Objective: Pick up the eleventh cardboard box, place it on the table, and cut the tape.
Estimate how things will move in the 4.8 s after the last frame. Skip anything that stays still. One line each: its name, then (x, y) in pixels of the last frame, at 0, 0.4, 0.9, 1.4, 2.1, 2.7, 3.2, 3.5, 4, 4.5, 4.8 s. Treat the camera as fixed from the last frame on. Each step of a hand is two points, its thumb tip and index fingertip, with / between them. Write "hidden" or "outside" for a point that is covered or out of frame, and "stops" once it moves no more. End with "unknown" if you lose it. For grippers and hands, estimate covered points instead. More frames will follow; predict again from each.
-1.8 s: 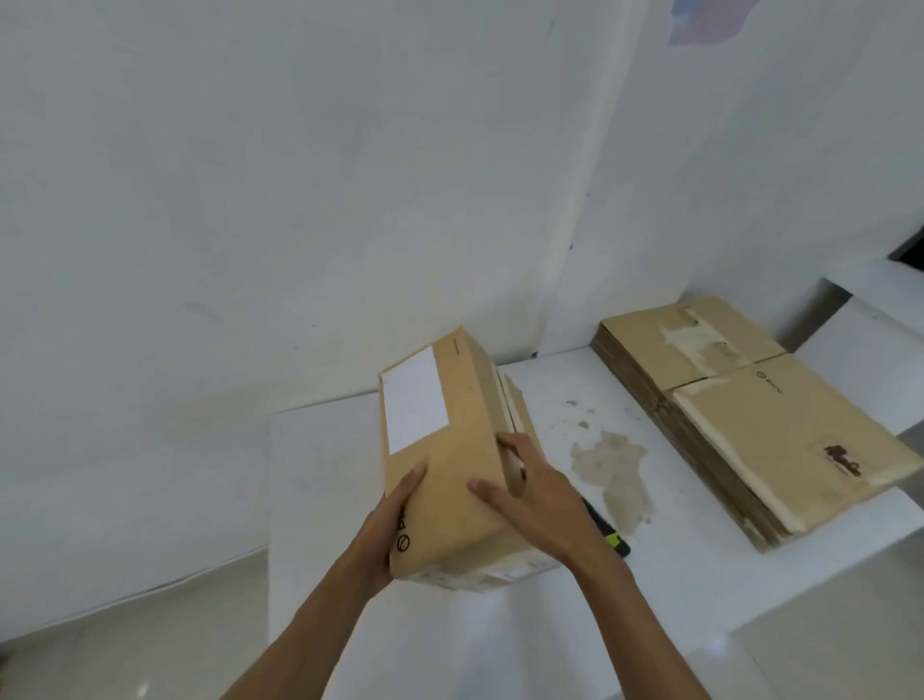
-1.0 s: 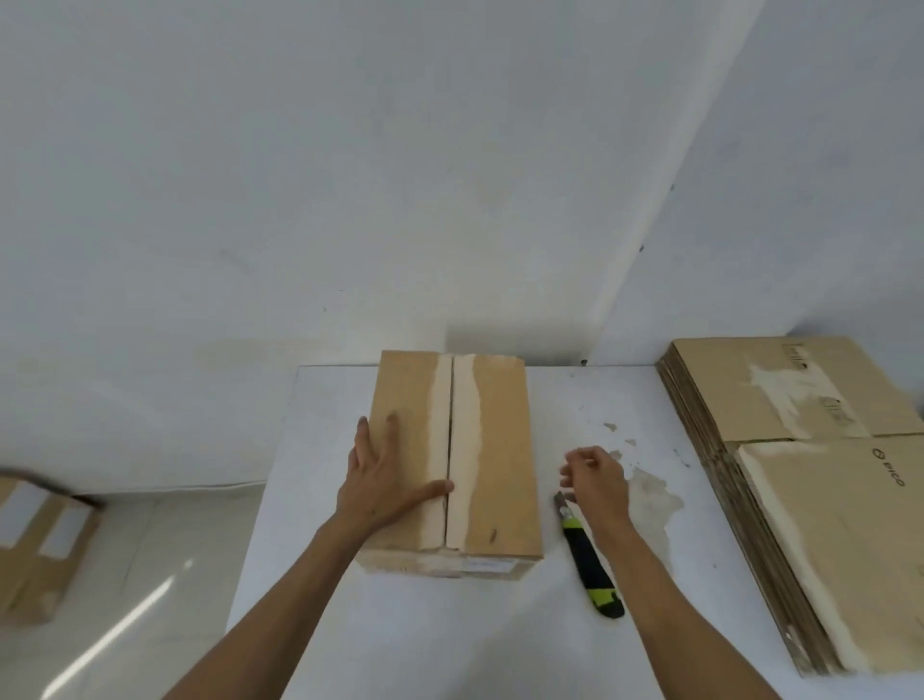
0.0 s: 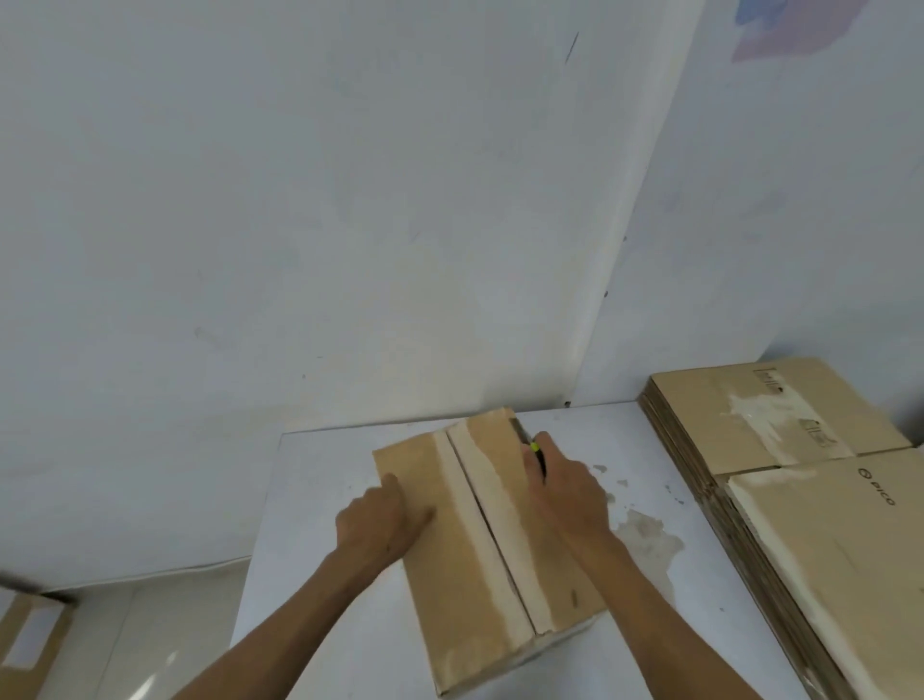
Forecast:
PICO cardboard box with torn tape marks: (488, 548) (492, 553) (496, 558) (498, 555) (494, 553) (501, 558) (502, 573) (493, 574) (499, 585) (514, 592) (520, 595)
black and green utility knife: (537, 453) (469, 462) (448, 457) (450, 457) (456, 465) (530, 517) (592, 595) (605, 625) (636, 654) outside outside
left hand: (434, 506)/(386, 474) (453, 472)/(430, 446) (446, 478)/(430, 458) (447, 480)/(430, 459) (449, 480)/(432, 458) (447, 480)/(433, 459) (448, 479)/(432, 448) (444, 499)/(462, 474) outside/(519, 571) outside/(545, 611) outside/(552, 628)
right hand: (528, 448)/(532, 453) (471, 455)/(484, 474) (455, 446)/(471, 465) (458, 446)/(470, 464) (466, 462)/(481, 489) (484, 499)/(504, 524) (525, 566)/(556, 597) (535, 585)/(561, 615) (553, 610)/(582, 641) (590, 668)/outside (605, 672)/outside

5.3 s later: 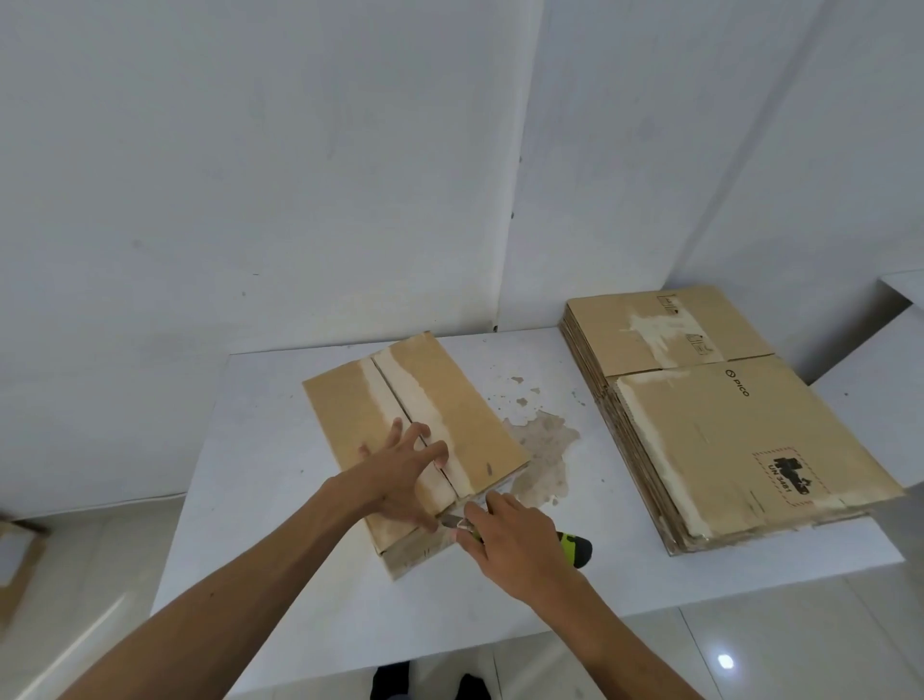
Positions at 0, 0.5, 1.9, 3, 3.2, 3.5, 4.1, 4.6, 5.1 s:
PICO cardboard box with torn tape marks: (414, 447) (414, 449) (403, 459) (373, 463) (362, 441) (361, 438) (365, 424) (342, 404) (325, 450)
black and green utility knife: (523, 538) (529, 534) (480, 550) (474, 435) (452, 387) (455, 372) (435, 349) (424, 344) (442, 421)
left hand: (436, 534)/(444, 470) (433, 538)/(440, 471) (428, 484)/(403, 493) (387, 414)/(370, 366) (381, 409)/(374, 366) (380, 402)/(361, 355) (377, 409)/(359, 348) (335, 356)/(331, 300) (327, 448)/(312, 450)
right hand: (463, 532)/(479, 535) (459, 510)/(478, 502) (443, 541)/(464, 536) (447, 422)/(462, 422) (437, 382)/(456, 375) (396, 378)/(426, 363) (393, 366)/(403, 345) (411, 351)/(426, 338) (405, 450)/(459, 411)

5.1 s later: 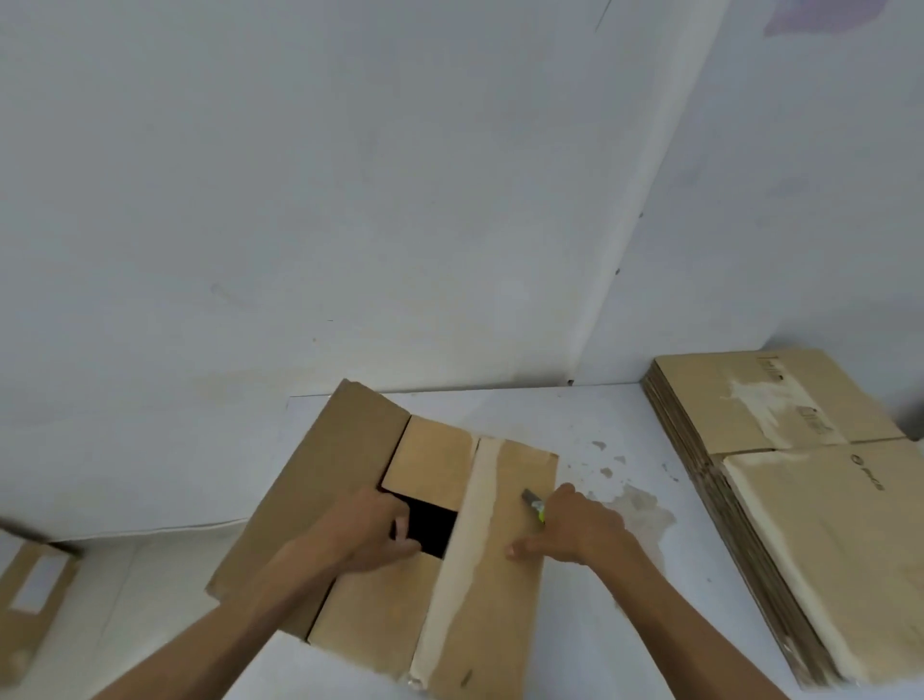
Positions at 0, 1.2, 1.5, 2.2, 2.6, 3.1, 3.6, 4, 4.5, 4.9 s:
PICO cardboard box with torn tape marks: (411, 541) (433, 517) (431, 514) (421, 512) (414, 521) (428, 505) (416, 495) (413, 498) (412, 458) (419, 480)
black and green utility knife: (543, 512) (600, 692) (610, 688) (617, 641) (615, 605) (624, 608) (624, 540) (599, 549) (599, 575) (580, 591)
left hand: (416, 541)/(398, 541) (493, 504)/(493, 507) (492, 504)/(496, 511) (477, 505)/(476, 506) (411, 544)/(397, 539) (534, 517)/(520, 487) (480, 525)/(497, 506) (476, 522)/(491, 505) (500, 455)/(497, 446) (509, 541)/(496, 529)
right hand: (505, 549)/(558, 497) (509, 589)/(542, 607) (512, 589)/(546, 608) (562, 574)/(611, 626) (547, 542)/(570, 523) (559, 534)/(569, 529) (537, 498)/(558, 528) (518, 533)/(539, 555) (561, 541)/(559, 543) (568, 570)/(574, 544)

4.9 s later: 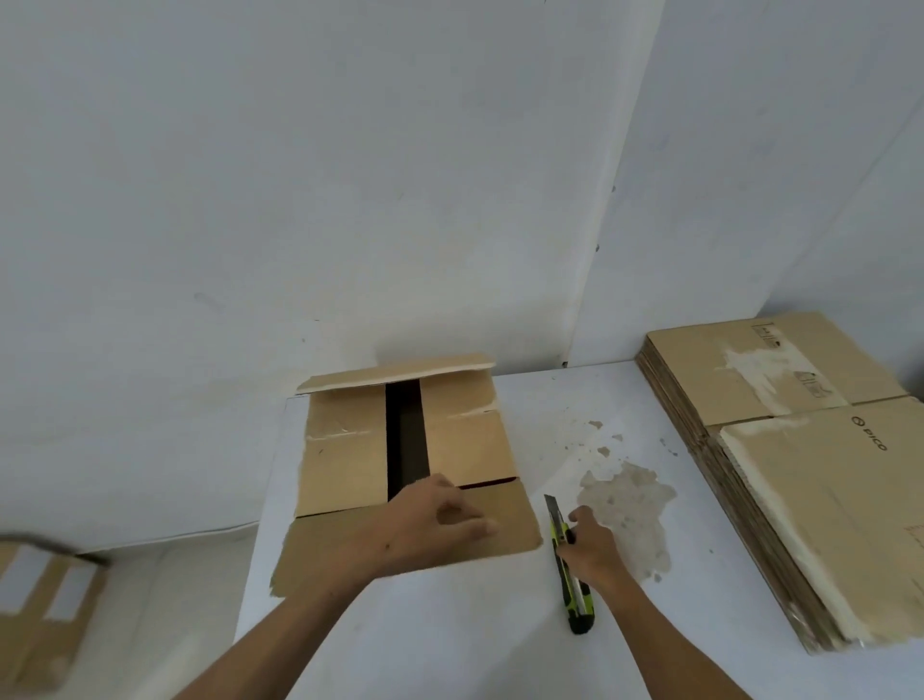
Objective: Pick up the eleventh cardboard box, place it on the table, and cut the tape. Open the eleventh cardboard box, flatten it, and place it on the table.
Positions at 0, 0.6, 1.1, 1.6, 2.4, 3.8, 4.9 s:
PICO cardboard box with torn tape marks: (404, 469) (408, 476) (404, 460) (362, 444) (341, 467) (339, 453) (387, 416)
left hand: (494, 523)/(484, 512) (453, 536)/(434, 486) (420, 513)/(372, 524) (436, 463)/(422, 459) (277, 427)/(263, 428) (414, 464)/(412, 401) (290, 316)/(230, 284)
right hand: (567, 549)/(572, 523) (456, 447)/(474, 427) (458, 416)/(472, 401) (493, 359)/(482, 354) (406, 431)/(446, 480) (445, 422)/(449, 387) (508, 388)/(521, 333)

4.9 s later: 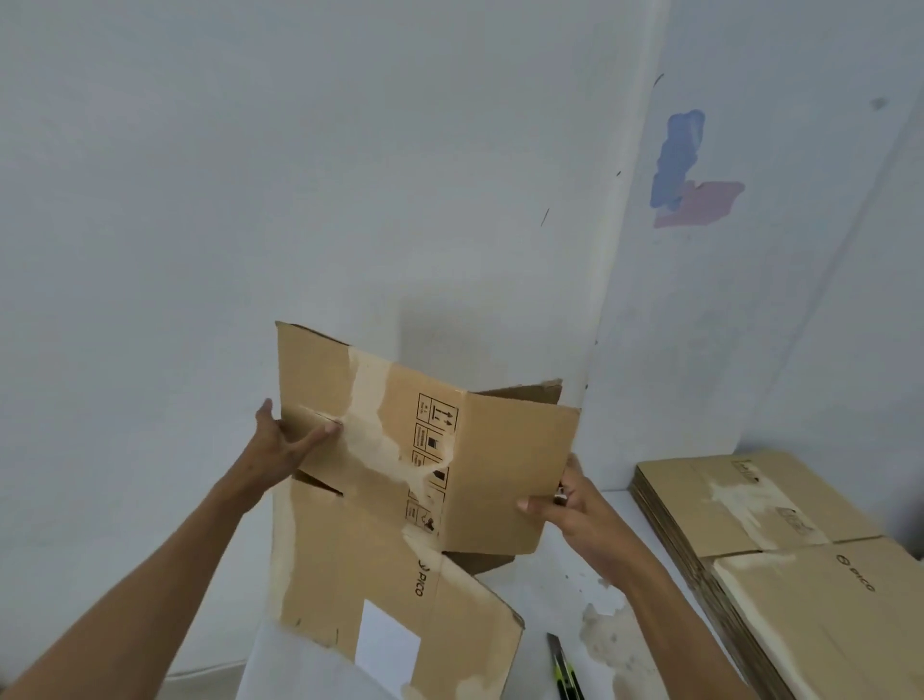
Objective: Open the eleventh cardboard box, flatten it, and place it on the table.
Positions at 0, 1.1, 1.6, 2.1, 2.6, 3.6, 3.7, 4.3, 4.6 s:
PICO cardboard box with torn tape marks: (411, 520) (478, 527) (621, 516) (794, 557) (789, 584) (790, 601) (791, 604) (804, 613) (803, 618)
left hand: (341, 429)/(289, 400) (398, 400)/(405, 434) (529, 430)/(540, 436) (694, 516)/(690, 508) (719, 542)/(708, 539) (726, 545)/(676, 525) (730, 549)/(687, 523) (812, 587)/(735, 539) (808, 581)/(735, 537)
right hand: (517, 497)/(526, 451) (615, 498)/(609, 499) (769, 475)/(761, 480) (889, 475)/(895, 490) (884, 521)/(879, 517) (849, 527)/(880, 518) (848, 528)/(871, 516) (803, 556)/(804, 527) (839, 611)/(831, 571)

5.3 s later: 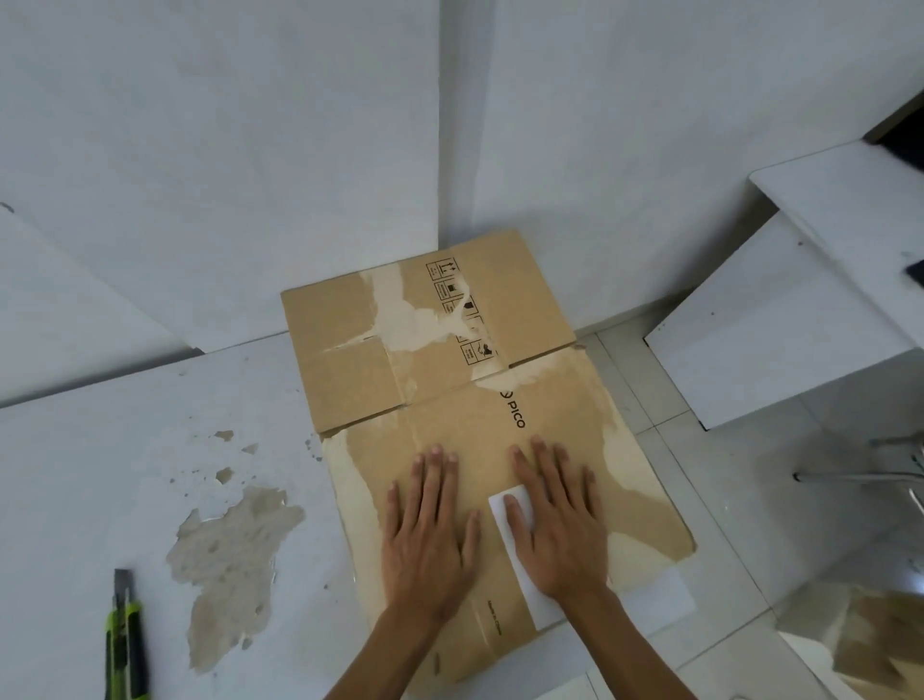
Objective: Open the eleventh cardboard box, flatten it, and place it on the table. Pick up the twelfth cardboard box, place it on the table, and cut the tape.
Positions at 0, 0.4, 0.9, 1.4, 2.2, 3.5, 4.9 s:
left hand: (471, 515)/(444, 460) (428, 381)/(403, 339) (437, 356)/(385, 303) (437, 377)/(389, 285) (272, 486)/(273, 449) outside outside
right hand: (513, 499)/(524, 451) (474, 410)/(478, 368) (436, 327)/(443, 288) (426, 316)/(436, 280) (342, 425)/(349, 405) outside outside

